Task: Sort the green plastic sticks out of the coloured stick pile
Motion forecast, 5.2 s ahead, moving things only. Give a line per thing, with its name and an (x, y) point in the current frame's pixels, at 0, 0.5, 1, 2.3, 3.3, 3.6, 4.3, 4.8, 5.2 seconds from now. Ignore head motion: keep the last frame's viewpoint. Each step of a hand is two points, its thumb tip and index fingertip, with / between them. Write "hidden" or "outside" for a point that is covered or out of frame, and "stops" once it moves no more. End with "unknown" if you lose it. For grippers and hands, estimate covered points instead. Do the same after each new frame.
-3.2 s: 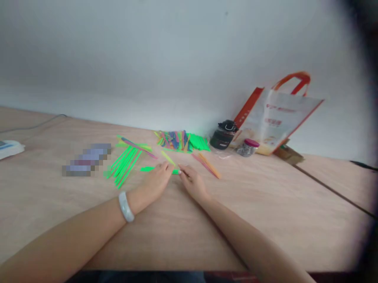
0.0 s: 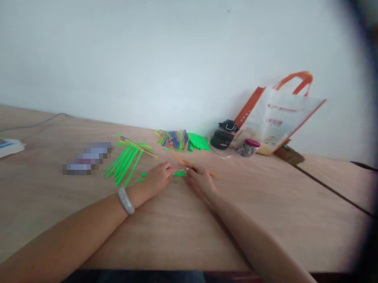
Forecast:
orange plastic blade: (185, 166) (180, 167) (180, 167) (143, 149) (143, 150) (143, 150) (143, 150) (143, 150) hidden
pink plastic blade: (194, 167) (194, 167) (194, 167) (194, 167) (193, 165) (189, 165) (180, 167) (178, 167) (157, 157)
green plastic stick: (158, 174) (158, 176) (157, 176) hidden (139, 173) (139, 173) (139, 173) (139, 173) hidden
green plastic stick: hidden hidden hidden hidden (160, 176) (160, 178) (158, 178) (157, 178) (152, 176)
left hand: (173, 174)/(179, 170) (170, 173)/(176, 169) (169, 172)/(175, 170) (145, 155)/(141, 155) (173, 179)/(171, 178) (174, 179)/(173, 180) (172, 172)/(177, 172) (170, 173)/(176, 172) (148, 160)/(153, 156)
right hand: (187, 168)/(181, 166) (181, 170)/(176, 166) (181, 171)/(176, 167) (203, 167)/(200, 166) (196, 168)/(194, 170) (193, 167)/(189, 166) (184, 169)/(178, 169) (182, 172)/(175, 168) (196, 163)/(192, 159)

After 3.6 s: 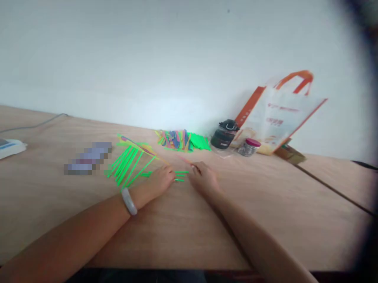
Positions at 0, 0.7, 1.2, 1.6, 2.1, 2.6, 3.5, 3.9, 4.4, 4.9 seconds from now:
pink plastic blade: (190, 165) (181, 167) (179, 167) (158, 157) (155, 155) stops
orange plastic blade: hidden hidden hidden hidden (197, 166) (198, 166) (193, 164) (185, 165) (181, 166) (179, 167)
green plastic stick: (161, 178) (159, 178) (158, 178) (153, 176) (148, 173) (142, 171) stops
left hand: (175, 179)/(174, 180) (173, 172)/(178, 172) (171, 173)/(177, 172) (149, 161)/(154, 156) (158, 160)/(156, 157) (169, 177)/(169, 177) (175, 175)/(183, 172) (172, 172)/(180, 168) stops
right hand: (194, 167)/(189, 166) (185, 169)/(179, 169) (182, 172)/(176, 168) (196, 163)/(193, 159) (199, 169)/(198, 168) (202, 168)/(200, 169) (194, 167)/(189, 163) (187, 168)/(181, 168) (185, 170)/(178, 167) (183, 172)/(176, 170)

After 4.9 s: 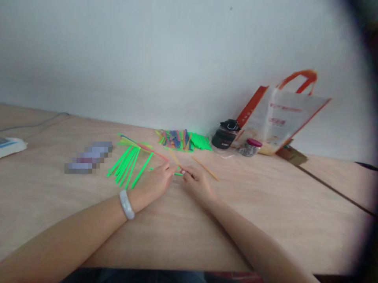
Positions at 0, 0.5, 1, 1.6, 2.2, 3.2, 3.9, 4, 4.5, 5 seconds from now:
orange plastic blade: (180, 167) (153, 152) stops
orange plastic blade: (206, 168) (205, 168) (204, 167) (193, 167) (186, 167) (183, 171) (154, 155) (155, 156) (160, 165) (158, 163)
green plastic stick: (158, 178) (149, 175) (141, 172) stops
green plastic stick: (170, 173) (170, 173) (170, 174) (167, 179) (163, 176) (161, 181) (152, 180) (150, 179) (143, 178) hidden
left hand: (172, 174)/(177, 170) (144, 156)/(147, 152) (176, 179)/(178, 175) (179, 182)/(180, 180) (176, 171)/(183, 168) (170, 174)/(175, 173) (155, 159)/(154, 156) (163, 169)/(163, 167) (169, 191)/(174, 183) (170, 192)/(174, 184)
right hand: (183, 172)/(176, 170) (205, 168)/(204, 166) (208, 169)/(205, 170) (194, 168)/(189, 166) (188, 168)/(183, 169) (183, 172)/(175, 167) (180, 177)/(176, 176) (178, 182)/(174, 179) (174, 193)/(169, 185) (174, 193)/(168, 186)

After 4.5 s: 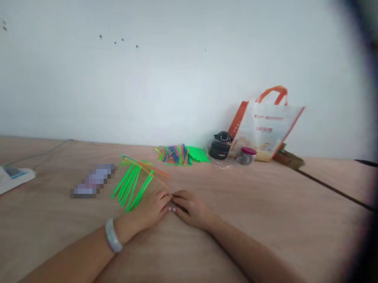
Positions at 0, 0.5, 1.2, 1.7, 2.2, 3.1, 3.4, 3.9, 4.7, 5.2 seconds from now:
orange plastic blade: (159, 182) (157, 180) (157, 180) (156, 181) (158, 179) (178, 191) (178, 193) (179, 190) (192, 177) (194, 177)
green plastic stick: (145, 197) hidden hidden hidden hidden (156, 199) (157, 200) (156, 201) (156, 196) (159, 197)
left hand: (170, 207)/(174, 198) (171, 208)/(174, 200) (171, 208)/(174, 199) (155, 187)/(158, 180) (152, 183)/(155, 179) (166, 194)/(172, 191) (169, 197)/(173, 196) (172, 193)/(173, 196) (171, 192)/(176, 192) (158, 180)/(161, 175)
right hand: (175, 208)/(169, 202) (175, 209)/(168, 203) (174, 209)/(169, 203) (175, 210)/(169, 203) (175, 202)/(170, 197) (182, 185)/(174, 193) (176, 191)/(175, 195) (177, 189)/(175, 195) (192, 177)/(191, 179) (192, 177)/(191, 177)

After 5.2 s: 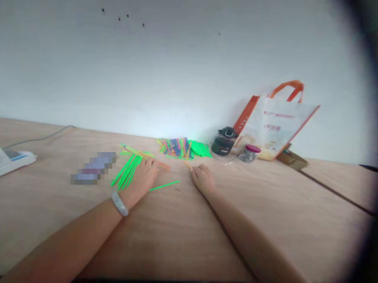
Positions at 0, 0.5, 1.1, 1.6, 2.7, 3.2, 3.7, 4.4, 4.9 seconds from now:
pink plastic blade: hidden (155, 161) (155, 161) (155, 161) (155, 161) (155, 162) (178, 169) (198, 163) (196, 169)
orange plastic blade: (155, 161) (176, 169) (178, 174) (202, 164) (194, 169) hidden hidden hidden hidden
green plastic stick: hidden (145, 177) (145, 177) (145, 177) (145, 177) (145, 179) (156, 180) (156, 183) (159, 188)
green plastic stick: (147, 181) (153, 181) (156, 185) (158, 187) (160, 189) (162, 188) (162, 188) (162, 188) hidden
left hand: (159, 171)/(162, 167) (165, 176)/(170, 173) (168, 180)/(172, 181) (171, 181)/(172, 185) (172, 186)/(177, 186) (153, 170)/(154, 164) (168, 177)/(173, 174) (168, 177)/(169, 180) (170, 187)/(175, 188)
right hand: (193, 170)/(192, 171) (184, 171)/(180, 175) (179, 173)/(177, 180) (201, 162)/(196, 166) (193, 171)/(193, 172) (193, 172)/(192, 172) (183, 170)/(179, 175) (198, 162)/(192, 166) (196, 171)/(194, 170)

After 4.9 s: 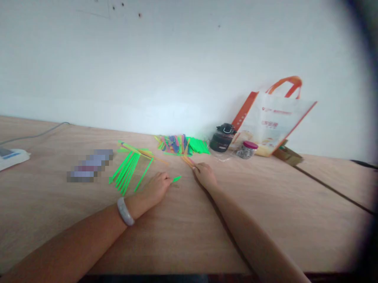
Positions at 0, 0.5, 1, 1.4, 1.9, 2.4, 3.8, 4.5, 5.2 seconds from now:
yellow plastic blade: hidden hidden hidden (146, 158) (146, 158) (146, 158) (146, 158) (161, 161) (190, 160)
orange plastic blade: (141, 153) (141, 153) (165, 160) (180, 166) (179, 168) (180, 167) (195, 167) hidden hidden
green plastic stick: hidden hidden hidden (137, 176) (137, 176) (137, 176) (137, 176) (147, 173) (154, 180)
green plastic stick: hidden hidden (147, 173) (158, 176) (158, 180) (160, 180) (157, 183) hidden hidden
left hand: (169, 184)/(174, 184) (173, 183)/(175, 181) (154, 167)/(160, 164) (167, 176)/(173, 171) (168, 177)/(170, 177) (172, 175)/(173, 182) (167, 182)/(169, 181) (154, 168)/(159, 164) (166, 175)/(167, 176)
right hand: (195, 167)/(193, 167) (191, 168)/(189, 166) (187, 168)/(184, 167) (181, 169)/(176, 169) (179, 168)/(176, 174) (181, 166)/(178, 172) (193, 168)/(193, 167) (183, 169)/(179, 167) (191, 161)/(187, 168)

